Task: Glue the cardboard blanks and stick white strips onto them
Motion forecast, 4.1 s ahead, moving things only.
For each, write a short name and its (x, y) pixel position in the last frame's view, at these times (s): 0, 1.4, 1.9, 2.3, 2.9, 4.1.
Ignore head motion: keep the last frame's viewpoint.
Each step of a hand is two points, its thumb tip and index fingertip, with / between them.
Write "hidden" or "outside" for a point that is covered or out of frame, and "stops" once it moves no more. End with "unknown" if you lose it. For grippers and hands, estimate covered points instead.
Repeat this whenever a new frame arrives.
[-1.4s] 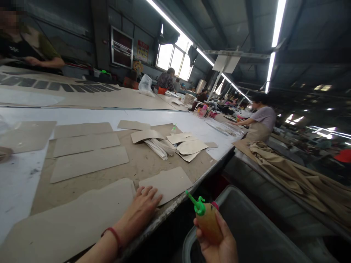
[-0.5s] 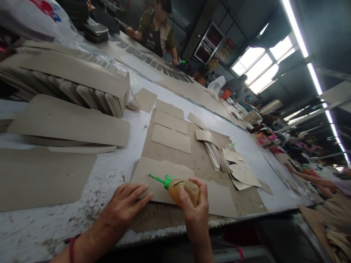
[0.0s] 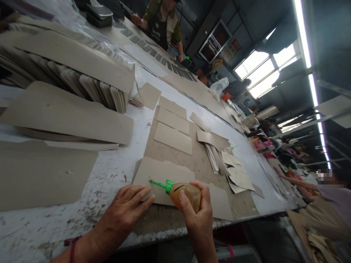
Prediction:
glue bottle with green nozzle: (184, 196) (219, 213) (218, 207) (222, 216) (179, 185) (206, 192)
left hand: (142, 205)/(153, 199) (141, 209)/(154, 198) (140, 205)/(154, 198) (139, 207)/(154, 200) (140, 211)/(154, 205) (137, 211)/(154, 204)
right hand: (184, 191)/(190, 185) (222, 208)/(224, 206) (220, 203)/(224, 201) (224, 211)/(226, 207) (178, 182)/(185, 176) (205, 188)/(210, 185)

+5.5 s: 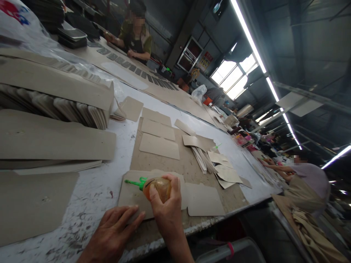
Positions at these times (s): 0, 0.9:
glue bottle with green nozzle: (157, 188) (196, 204)
left hand: (127, 223)/(143, 215) (127, 202)/(113, 207)
right hand: (154, 187)/(161, 179) (206, 197)/(203, 198)

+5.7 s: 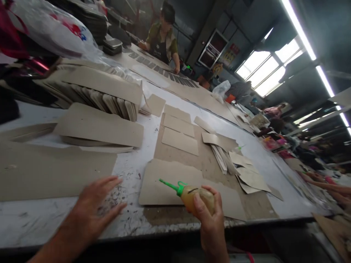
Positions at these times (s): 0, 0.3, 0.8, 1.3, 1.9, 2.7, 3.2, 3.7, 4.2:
glue bottle with green nozzle: (196, 200) (193, 196) (189, 193) (190, 189) (229, 209) (226, 201) (236, 213) (190, 183) (185, 179)
right hand: (198, 193)/(203, 189) (192, 190)/(199, 187) (187, 189)/(194, 184) (188, 186)/(195, 181) (231, 200)/(234, 201) (225, 196)/(231, 195) (239, 206)/(243, 205) (190, 180)/(196, 177) (183, 175)/(189, 172)

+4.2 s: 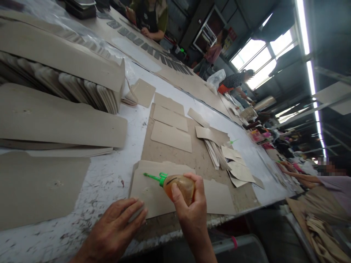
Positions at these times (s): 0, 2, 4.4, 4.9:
glue bottle with green nozzle: (178, 188) (187, 190) hidden hidden
right hand: (176, 184)/(183, 178) (188, 187)/(194, 180) unknown

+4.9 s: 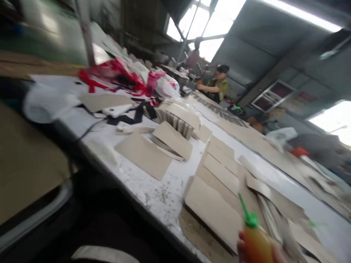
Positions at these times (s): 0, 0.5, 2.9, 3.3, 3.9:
glue bottle with green nozzle: hidden (242, 230) outside outside (227, 205)

